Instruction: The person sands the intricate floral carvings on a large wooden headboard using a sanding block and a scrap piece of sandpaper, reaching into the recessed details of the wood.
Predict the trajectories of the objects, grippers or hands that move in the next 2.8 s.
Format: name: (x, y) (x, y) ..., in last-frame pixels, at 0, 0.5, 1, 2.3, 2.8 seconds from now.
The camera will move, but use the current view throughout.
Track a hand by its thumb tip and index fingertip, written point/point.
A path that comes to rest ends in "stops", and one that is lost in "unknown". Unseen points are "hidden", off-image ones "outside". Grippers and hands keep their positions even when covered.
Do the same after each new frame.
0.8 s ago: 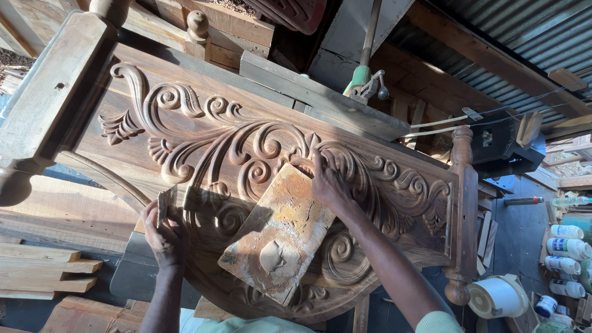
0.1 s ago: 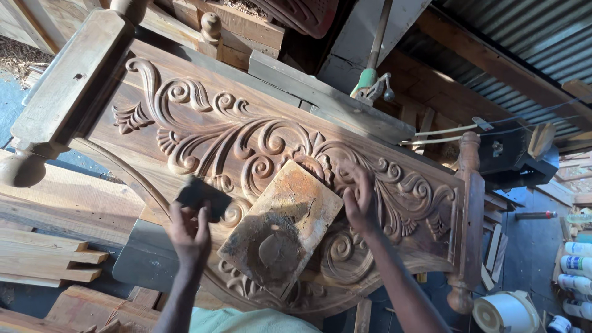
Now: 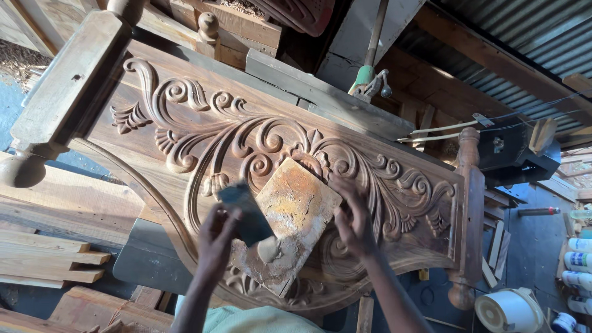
dark blue flat scraper: (245, 214) (287, 250) (275, 234) (167, 170) (172, 154)
stained rectangular board with putty: (283, 225) (283, 225) (283, 225) (374, 263) (381, 253)
left hand: (238, 215)/(238, 213) (285, 240)/(290, 235) (267, 224)/(269, 218) (171, 175)/(155, 169) (177, 158)/(168, 150)
right hand: (337, 208)/(333, 183) (331, 237)/(313, 218) (330, 230)/(316, 228) (435, 243)/(454, 242) (353, 187)/(349, 176)

